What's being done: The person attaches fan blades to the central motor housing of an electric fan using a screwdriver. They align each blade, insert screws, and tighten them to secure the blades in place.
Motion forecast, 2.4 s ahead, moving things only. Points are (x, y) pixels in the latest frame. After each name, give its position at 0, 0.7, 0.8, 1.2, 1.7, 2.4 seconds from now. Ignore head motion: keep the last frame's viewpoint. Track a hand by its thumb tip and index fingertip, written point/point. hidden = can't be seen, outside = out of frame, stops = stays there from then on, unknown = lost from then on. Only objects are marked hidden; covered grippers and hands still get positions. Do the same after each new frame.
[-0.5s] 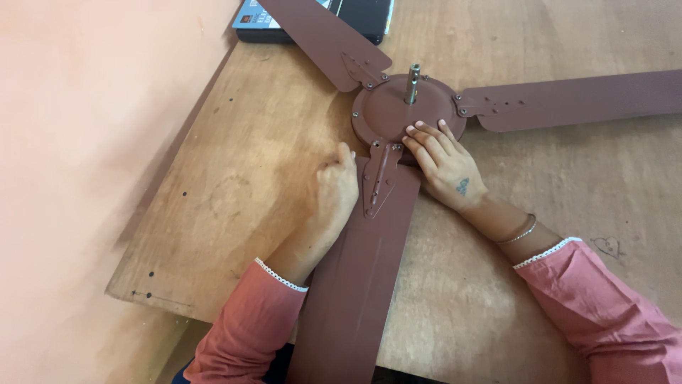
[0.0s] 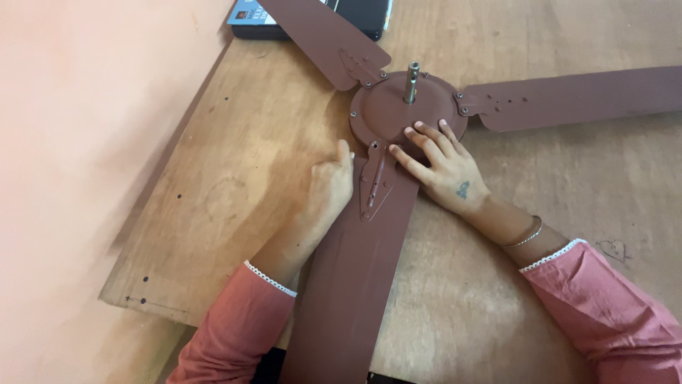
brown fan blade: (347, 270) (309, 245) (309, 245) (312, 245) (341, 257) (353, 261)
left hand: (354, 156)/(344, 155) (344, 144)/(344, 123) (347, 142)/(344, 123) (343, 133)/(332, 131) (340, 149)/(327, 143) (341, 155)/(329, 149)
right hand: (413, 165)/(393, 147) (413, 164)/(393, 143) (408, 166)/(394, 140) (400, 151)/(387, 118) (408, 142)/(390, 116) (406, 145)/(391, 119)

